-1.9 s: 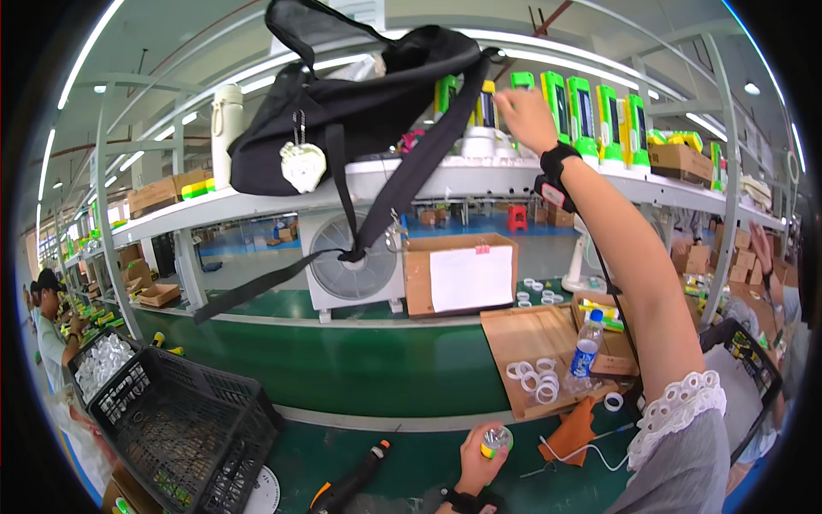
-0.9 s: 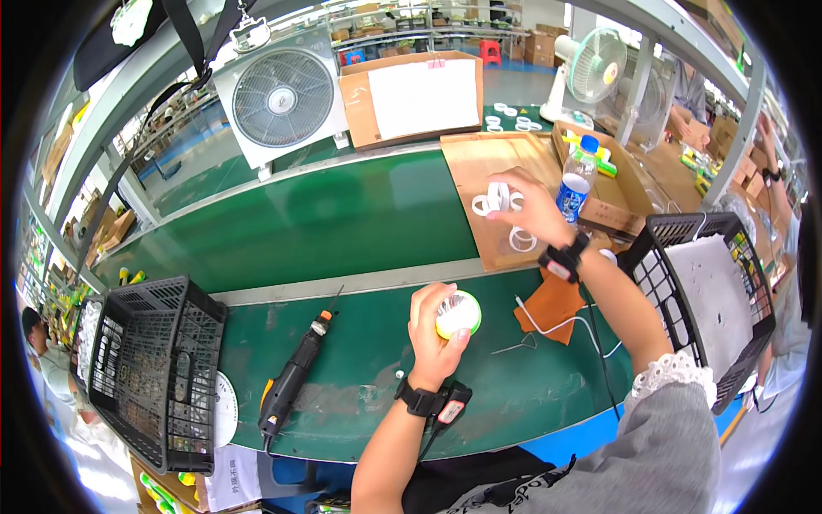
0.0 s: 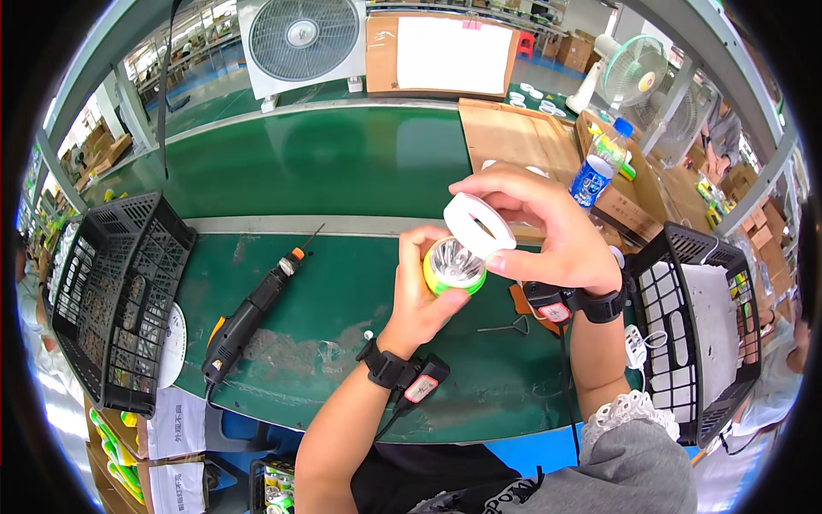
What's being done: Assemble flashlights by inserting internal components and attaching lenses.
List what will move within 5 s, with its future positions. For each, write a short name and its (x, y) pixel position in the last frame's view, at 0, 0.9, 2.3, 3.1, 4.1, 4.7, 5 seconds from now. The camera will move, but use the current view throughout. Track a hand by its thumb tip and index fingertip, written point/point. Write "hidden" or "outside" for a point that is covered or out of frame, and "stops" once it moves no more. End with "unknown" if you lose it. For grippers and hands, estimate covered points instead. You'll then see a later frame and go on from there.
green and yellow flashlight: (455, 267) (464, 278) (476, 281) (485, 269) (487, 263) stops
white lens ring: (479, 226) (479, 263) (487, 267) (487, 255) stops
left hand: (468, 289)/(443, 233) (504, 301)/(481, 240) (479, 280)/(485, 234) (505, 290)/(491, 225) stops
right hand: (490, 265)/(462, 181) (494, 300)/(451, 238) (505, 321)/(462, 243) (508, 291)/(475, 241) (508, 287)/(479, 233) (504, 283)/(463, 235) (503, 287)/(466, 235)

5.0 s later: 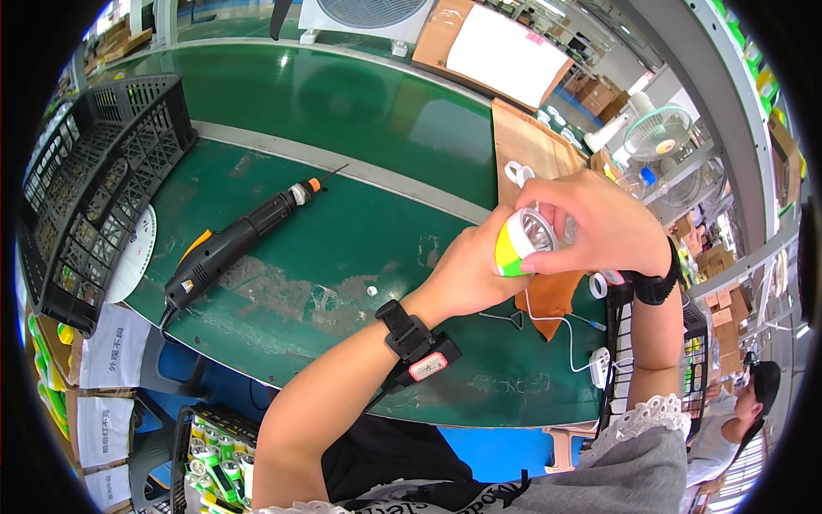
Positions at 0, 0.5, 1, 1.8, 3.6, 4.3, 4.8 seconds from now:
white lens ring: (533, 233) (535, 234) (530, 242) (520, 239) (531, 249) (538, 250) (546, 252)
left hand: (525, 275)/(529, 217) (526, 277)/(533, 231) (525, 277)/(532, 233) (533, 262)/(525, 228) (534, 273)/(529, 235) (537, 275)/(518, 230) (530, 285)/(526, 228)
right hand: (541, 272)/(519, 215) (533, 274)/(521, 226) (529, 273)/(514, 230) (512, 240)/(510, 221) (520, 266)/(520, 230) (531, 265)/(519, 225) (536, 275)/(528, 219)

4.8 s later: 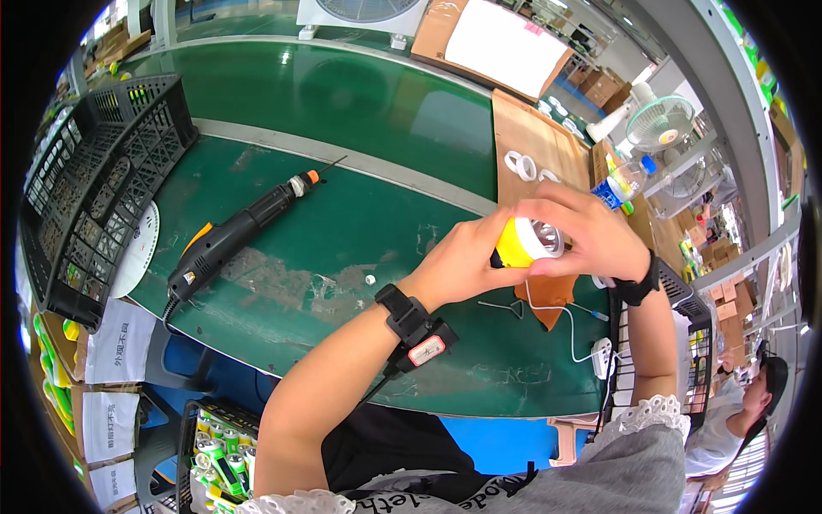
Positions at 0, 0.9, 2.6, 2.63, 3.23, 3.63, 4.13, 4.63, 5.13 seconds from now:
right hand: (531, 261)/(522, 205) (528, 271)/(509, 215) (537, 264)/(513, 217) (537, 265)/(512, 216) (532, 260)/(515, 214) (528, 258)/(515, 204) (541, 266)/(526, 220) (525, 259)/(512, 216) (540, 270)/(510, 234)

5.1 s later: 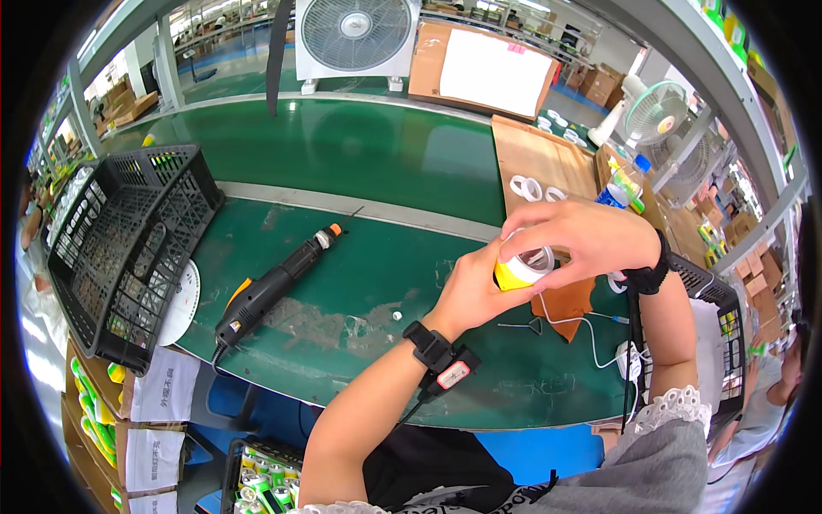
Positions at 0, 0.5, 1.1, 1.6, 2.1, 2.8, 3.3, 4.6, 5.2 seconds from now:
right hand: (541, 288)/(508, 260) (547, 277)/(517, 272) (534, 288)/(519, 253) (535, 295)/(521, 257) (516, 273)/(522, 238) (518, 284)/(514, 252) (549, 293)/(513, 272) (537, 292)/(510, 251) (538, 288)/(514, 245)

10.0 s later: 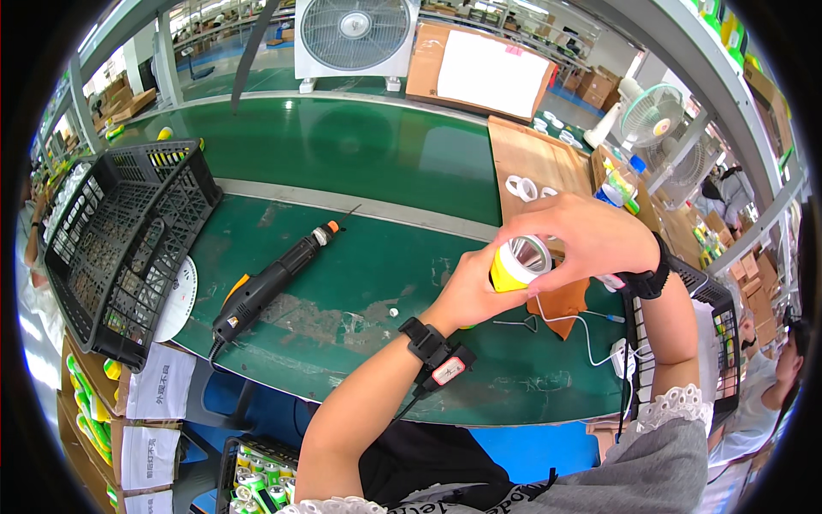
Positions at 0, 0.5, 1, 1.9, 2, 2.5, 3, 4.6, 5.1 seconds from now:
green and yellow flashlight: (510, 270) (508, 272) (506, 269) (502, 273) (504, 275) (508, 275) (510, 280) (486, 274) (476, 288)
white lens ring: (527, 257) (527, 260) (522, 257) (512, 255) (513, 256) (518, 262) (525, 262) (511, 268) (502, 286)
left hand: (531, 294)/(527, 250) (530, 293)/(526, 250) (530, 291)/(523, 246) (526, 292)/(521, 247) (527, 295)/(523, 252) (531, 296)/(528, 253) (531, 294)/(527, 259) (521, 286)/(479, 235) (498, 308)/(500, 268)
right hand: (529, 294)/(515, 245) (531, 293)/(500, 252) (523, 286)/(501, 245) (520, 286)/(504, 265) (512, 291)/(498, 267) (519, 290)/(509, 275) (518, 280)/(510, 262) (508, 303)/(527, 243) (483, 305)/(492, 282)

